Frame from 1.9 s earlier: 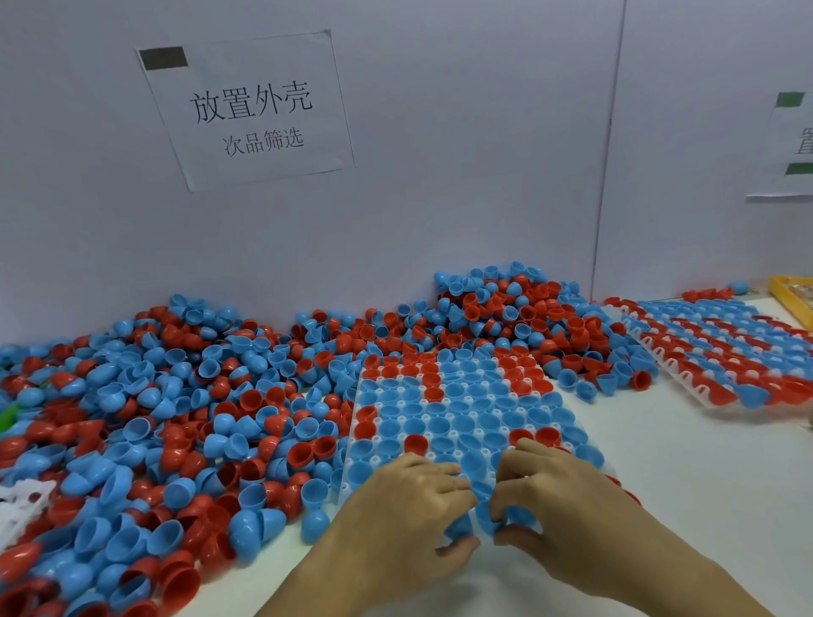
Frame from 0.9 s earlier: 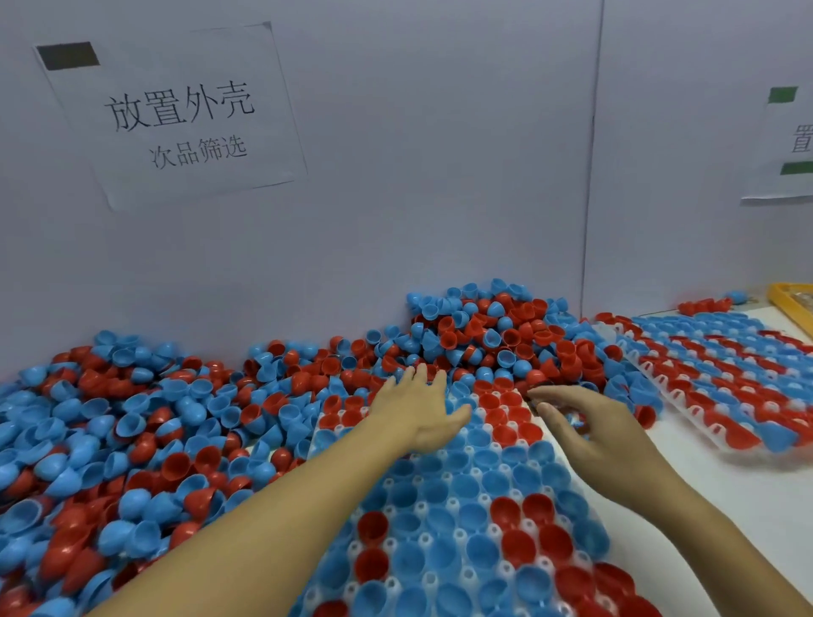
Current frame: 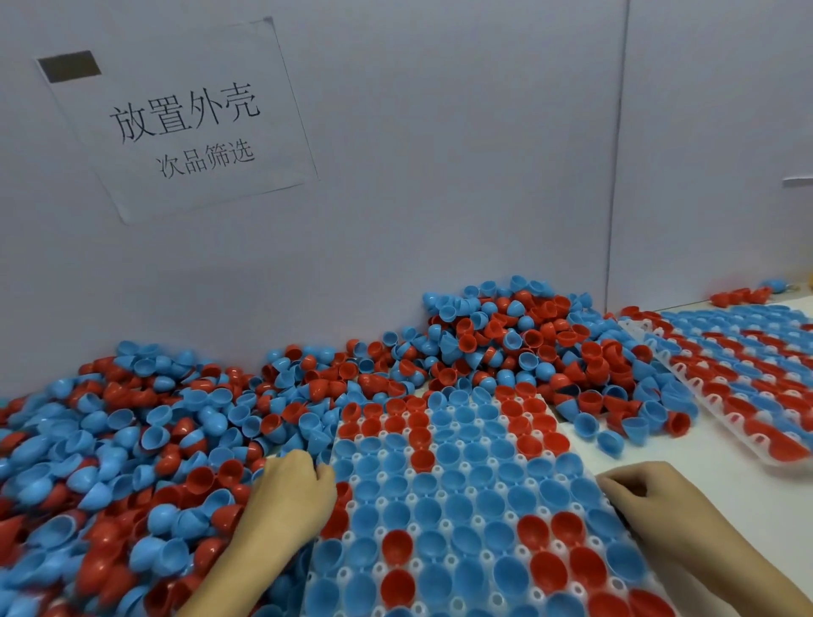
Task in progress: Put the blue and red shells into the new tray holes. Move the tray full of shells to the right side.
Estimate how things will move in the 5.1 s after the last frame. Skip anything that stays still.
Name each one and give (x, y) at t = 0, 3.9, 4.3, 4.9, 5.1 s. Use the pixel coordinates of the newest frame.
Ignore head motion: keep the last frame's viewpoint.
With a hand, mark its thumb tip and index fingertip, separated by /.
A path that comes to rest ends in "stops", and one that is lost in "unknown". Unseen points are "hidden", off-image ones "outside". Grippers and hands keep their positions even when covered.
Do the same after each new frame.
white tray filled with shells: (464, 509) hidden (649, 339) stops

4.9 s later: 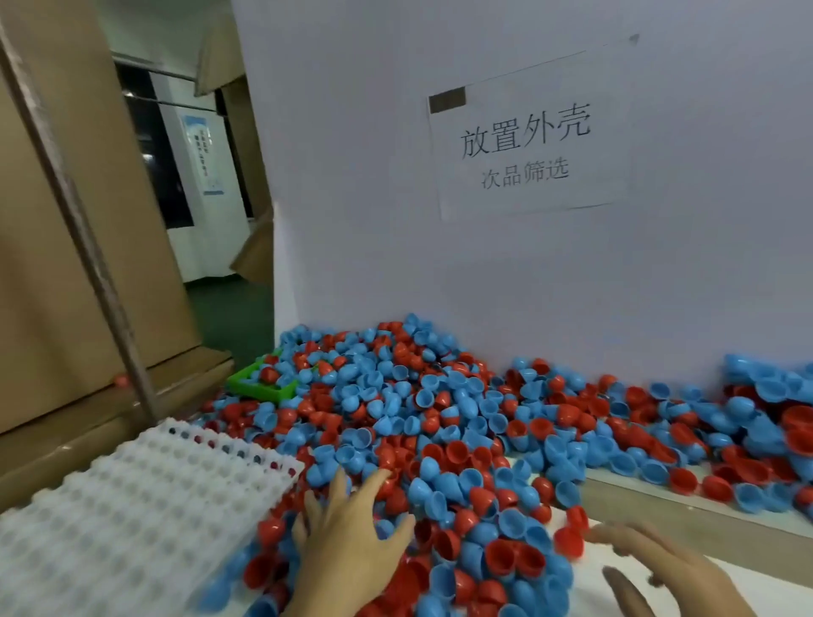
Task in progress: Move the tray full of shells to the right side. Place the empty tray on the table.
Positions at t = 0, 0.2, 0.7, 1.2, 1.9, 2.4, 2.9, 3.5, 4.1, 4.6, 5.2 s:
white perforated plastic tray: (127, 528) (127, 528) (59, 553) (94, 545) (59, 501) (338, 457) (729, 594) outside outside outside (713, 549)
left hand: (419, 503)/(395, 458) (405, 503)/(388, 457) (222, 441)/(201, 413) (156, 457)/(105, 466) (139, 382)/(90, 382) (347, 349)/(294, 378) (555, 476)/(544, 455) (551, 505)/(568, 486) (566, 517)/(575, 482) (578, 499)/(593, 491) (509, 459)/(475, 407)
right hand: (608, 604)/(581, 524) (431, 531)/(415, 477) (256, 488)/(274, 426) (226, 480)/(274, 462) (239, 436)/(284, 408) (478, 383)/(465, 389) outside outside outside outside outside

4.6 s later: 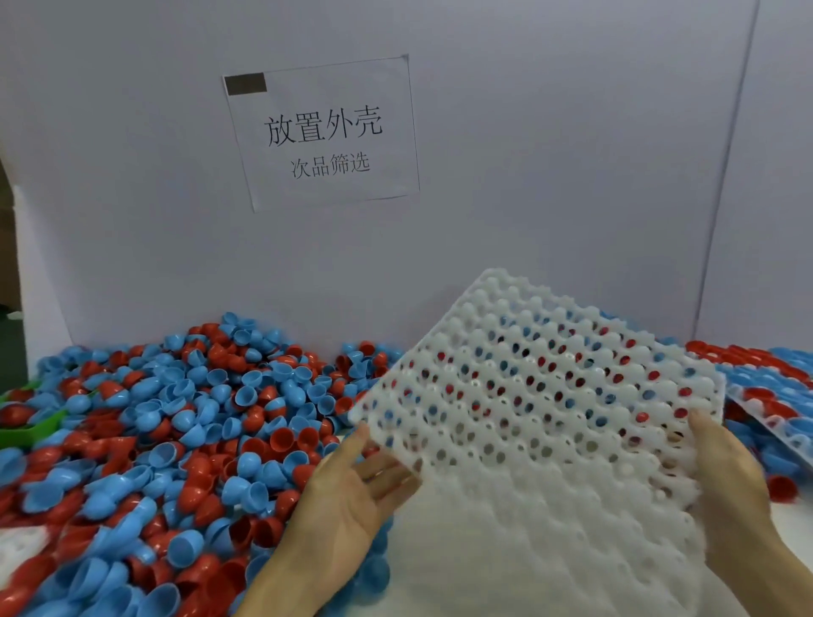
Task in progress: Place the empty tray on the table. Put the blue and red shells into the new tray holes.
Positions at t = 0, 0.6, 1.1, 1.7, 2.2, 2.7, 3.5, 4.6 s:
white perforated plastic tray: (553, 439) (449, 408) (498, 470) (550, 538) (532, 529) (513, 520) (502, 512) (494, 513)
left hand: (380, 431)/(399, 428) (324, 420)/(288, 380) unknown
right hand: (693, 403)/(675, 408) (646, 408)/(594, 402) unknown

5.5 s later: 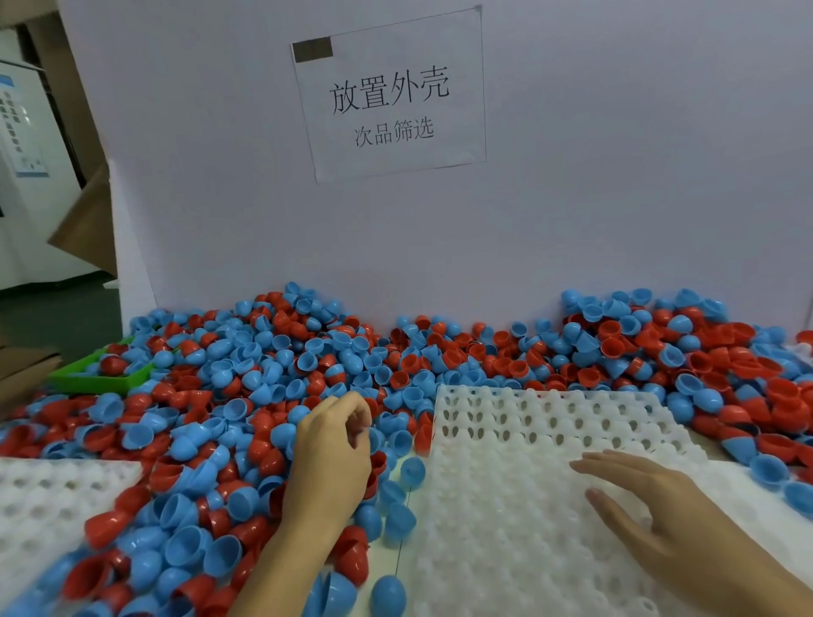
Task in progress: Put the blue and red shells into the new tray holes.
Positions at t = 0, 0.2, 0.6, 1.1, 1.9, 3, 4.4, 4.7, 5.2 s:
blue hinged shell: hidden hidden (407, 465) (403, 413) (547, 506) (445, 387) hidden hidden hidden
blue hinged shell: hidden hidden hidden hidden hidden hidden (354, 447) (369, 396) (377, 404)
left hand: (356, 429)/(369, 437) (376, 439)/(411, 430) (420, 472)/(420, 442) (424, 416)/(422, 395) (529, 519)/(543, 461) (479, 469)/(480, 454) unknown
right hand: (581, 489)/(560, 455) (581, 490)/(559, 455) (580, 490)/(558, 453) (574, 494)/(557, 455) (549, 529)/(528, 500) (460, 387)/(457, 395) (351, 435)/(329, 431) (391, 390)/(365, 388) unknown

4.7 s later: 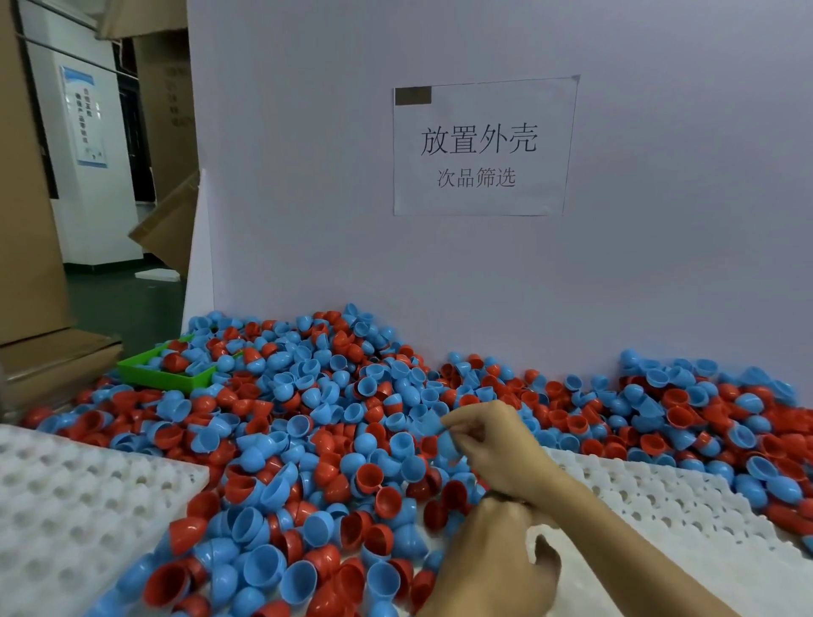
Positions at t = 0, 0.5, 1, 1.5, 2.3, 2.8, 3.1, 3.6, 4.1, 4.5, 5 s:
blue hinged shell: (440, 434) (452, 444) (468, 456) (538, 429) (536, 448) stops
handful of blue and red shells: hidden hidden hidden hidden hidden hidden hidden (394, 449) (369, 430) (416, 463) (406, 464)
red hinged shell: hidden hidden hidden hidden hidden hidden hidden hidden hidden (426, 480) (443, 493)

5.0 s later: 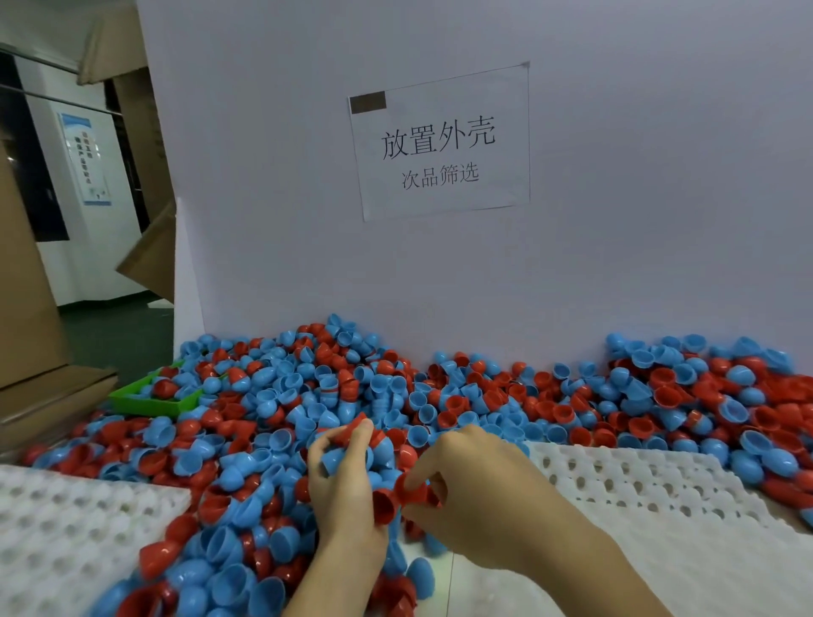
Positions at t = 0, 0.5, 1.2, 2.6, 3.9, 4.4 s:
handful of blue and red shells: (375, 471) (382, 476) (398, 477) (394, 472) (399, 474) (402, 477)
red hinged shell: (400, 497) (412, 475) (576, 414) hidden (541, 446) (541, 446)
red hinged shell: hidden hidden hidden (426, 453) (546, 405) (568, 447)
left hand: (369, 417)/(358, 428) (372, 417)/(363, 423) (387, 420)/(386, 419) (385, 416)/(402, 423) stops
right hand: (401, 493)/(406, 495) (410, 469)/(404, 472) (576, 411)/(568, 400) (412, 473)/(409, 440) (544, 407)/(532, 400) (573, 447)/(556, 433)

